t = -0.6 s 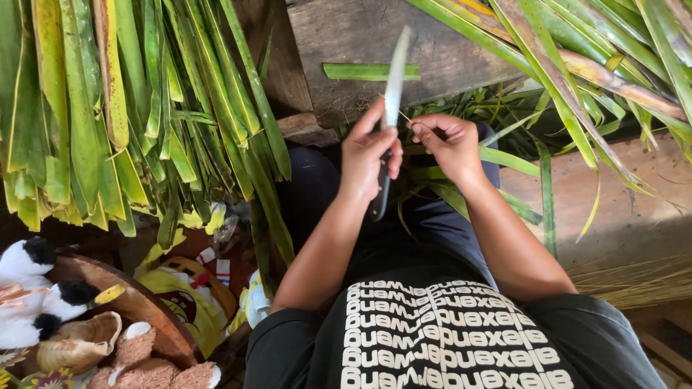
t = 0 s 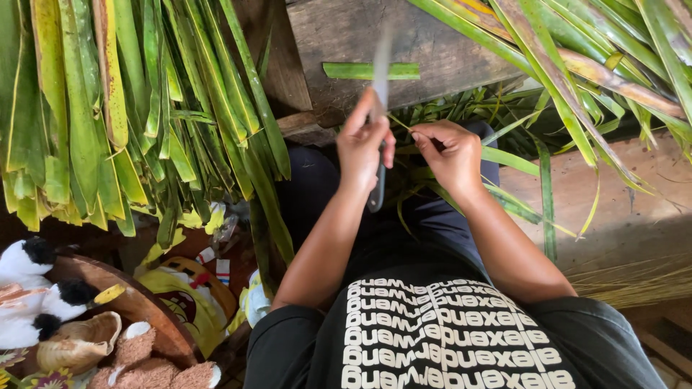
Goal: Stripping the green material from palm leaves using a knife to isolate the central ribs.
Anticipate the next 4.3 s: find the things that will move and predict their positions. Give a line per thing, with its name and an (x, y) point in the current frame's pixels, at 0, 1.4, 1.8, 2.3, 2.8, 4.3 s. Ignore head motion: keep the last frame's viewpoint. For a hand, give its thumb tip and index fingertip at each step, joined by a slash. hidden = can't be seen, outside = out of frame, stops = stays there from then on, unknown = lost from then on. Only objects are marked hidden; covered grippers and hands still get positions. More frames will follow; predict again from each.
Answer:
black-handled knife: (379, 117) (414, 145) (400, 129) (381, 117) (403, 138) (393, 129)
thin palm leaf rib: (465, 175) (448, 149) (445, 148) (424, 140) (423, 134) (403, 120)
left hand: (383, 118)/(366, 90) (419, 148)/(412, 112) (402, 137)/(396, 108) (386, 129)/(377, 97) (407, 139)/(404, 107) (396, 136)/(388, 102)

